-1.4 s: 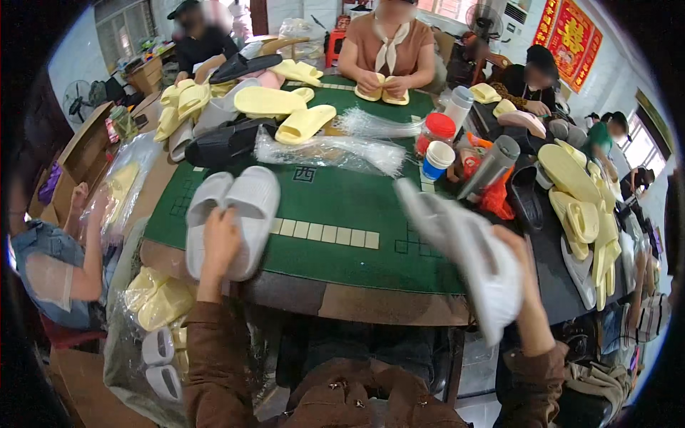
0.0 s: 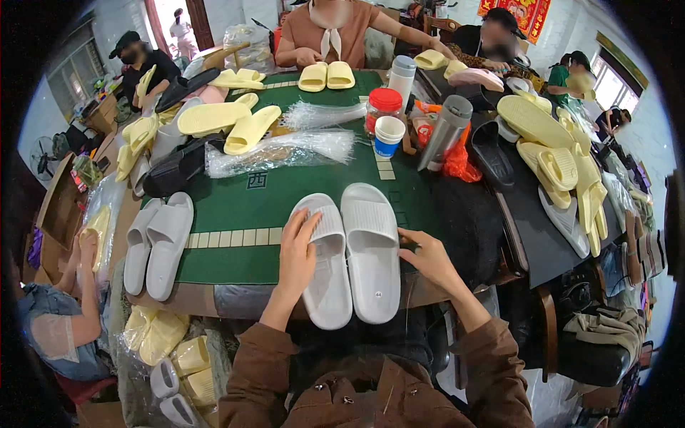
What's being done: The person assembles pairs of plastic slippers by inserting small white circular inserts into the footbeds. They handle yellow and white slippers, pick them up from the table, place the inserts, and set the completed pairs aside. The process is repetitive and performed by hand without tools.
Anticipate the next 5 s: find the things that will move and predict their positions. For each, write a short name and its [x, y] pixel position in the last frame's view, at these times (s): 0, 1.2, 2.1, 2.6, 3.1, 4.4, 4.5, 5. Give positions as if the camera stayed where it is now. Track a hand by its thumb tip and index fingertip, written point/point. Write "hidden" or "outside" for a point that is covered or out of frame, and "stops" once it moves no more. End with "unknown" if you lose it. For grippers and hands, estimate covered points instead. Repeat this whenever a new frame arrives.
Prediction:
thin clear plastic tie: hidden [442, 238] hidden hidden hidden [335, 189] [319, 188] [347, 188]
left hand: [307, 243]/[317, 214] [316, 292]/[317, 284] [368, 271]/[339, 234] [362, 249]/[341, 237] [368, 264]/[341, 235] [363, 246]/[347, 254] [360, 248]/[345, 252] [364, 259]/[341, 236]
right hand: [404, 248]/[401, 228] [455, 252]/[449, 250] [358, 240]/[362, 246] [359, 233]/[358, 247] [358, 234]/[356, 245] [333, 179]/[331, 181] [325, 182]/[328, 186] [348, 181]/[348, 179]

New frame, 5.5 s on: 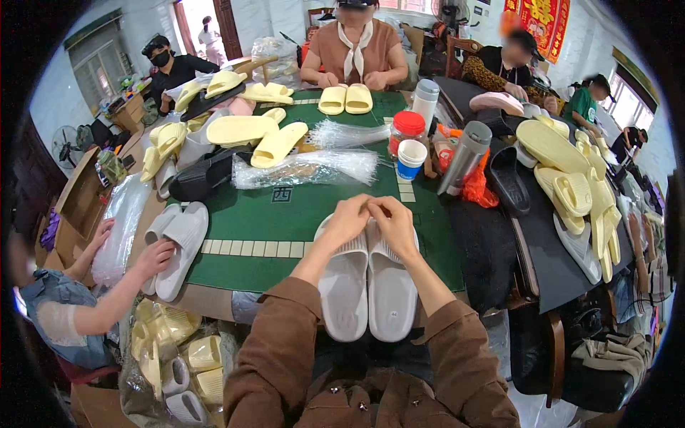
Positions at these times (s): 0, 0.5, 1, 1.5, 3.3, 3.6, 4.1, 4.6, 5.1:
pair of yellow slippers: hidden hidden hidden hidden hidden [604, 208] [604, 208] [620, 188] [570, 218]
thin clear plastic tie: [369, 203] [374, 202] [372, 205] [369, 208] [393, 189] [408, 201] hidden hidden hidden
left hand: [367, 210]/[372, 199] [368, 208]/[368, 207] [366, 210]/[368, 207] [367, 213]/[369, 209] [365, 190]/[370, 185] [378, 208]/[387, 199] [373, 265]/[385, 232] [375, 304]/[374, 271] [361, 279]/[355, 253]
right hand: [373, 206]/[372, 203] [381, 207]/[379, 198] [378, 207]/[375, 199] [378, 209]/[375, 204] [421, 218]/[412, 213] [436, 184]/[418, 178] [603, 226]/[598, 221] [622, 187]/[621, 190] [621, 227]/[613, 214]

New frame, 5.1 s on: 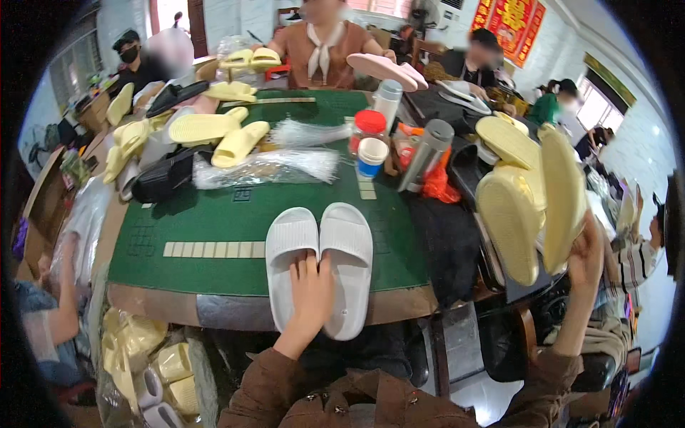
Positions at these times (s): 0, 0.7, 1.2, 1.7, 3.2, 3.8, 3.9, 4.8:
pair of white slippers: [321, 267] [169, 251] [144, 256] stops
pair of yellow slippers: [535, 212] [338, 251] [335, 261] [329, 268] [332, 274] [268, 263] [246, 264] [194, 252]
pair of yellow slippers: [512, 144] [512, 144] [512, 144] [512, 144] [533, 164] [551, 189] [535, 184] [327, 255]
left hand: [326, 277]/[319, 251] [192, 256]/[185, 236] [279, 261]/[279, 230] [289, 260]/[282, 224] [324, 289]/[328, 267] [270, 272]/[267, 250] [246, 270]/[244, 248] [260, 269]/[245, 243]
right hand: [586, 219]/[578, 208] [321, 268]/[316, 253] [381, 240]/[385, 217] [371, 266]/[374, 242] [555, 177]/[554, 181] [596, 189]/[592, 175] [585, 194]/[578, 179] [343, 259]/[339, 249]

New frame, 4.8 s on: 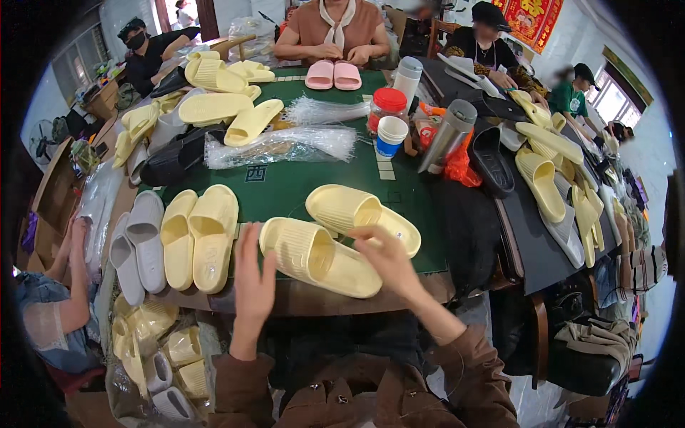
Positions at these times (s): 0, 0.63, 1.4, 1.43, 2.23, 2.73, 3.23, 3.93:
pair of yellow slippers: [340, 238] [346, 255] [362, 249] stops
thin clear plastic tie: hidden hidden [417, 188] [415, 180] [409, 209] [368, 332] [372, 299] [368, 278]
left hand: [270, 252]/[255, 225] [303, 251]/[324, 221] [368, 252]/[381, 240] [360, 243]/[373, 234] [335, 266]/[341, 263] [338, 314]/[346, 301] [356, 298]/[363, 284] [351, 275]/[344, 257]
right hand: [358, 242]/[353, 231] [389, 257]/[399, 257] [438, 183]/[435, 174] [441, 174]/[437, 165] [400, 243]/[399, 234] [386, 315]/[385, 307] [393, 275]/[388, 259] [392, 268]/[392, 248]

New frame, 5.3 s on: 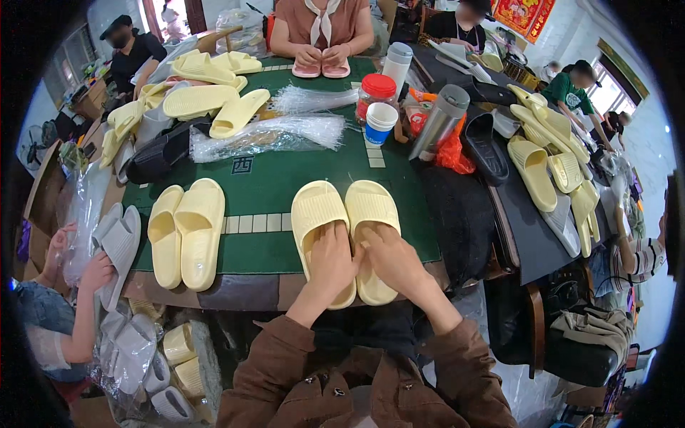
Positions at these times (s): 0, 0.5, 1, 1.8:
thin clear plastic tie: hidden [345, 181] [329, 181] [345, 175]
left hand: [359, 245]/[342, 225] [359, 243]/[344, 226] [359, 244]/[345, 226] [341, 180]/[342, 175]
right hand: [372, 248]/[369, 231] [350, 172]/[352, 166] [328, 175]/[329, 174] [354, 170]/[349, 169]

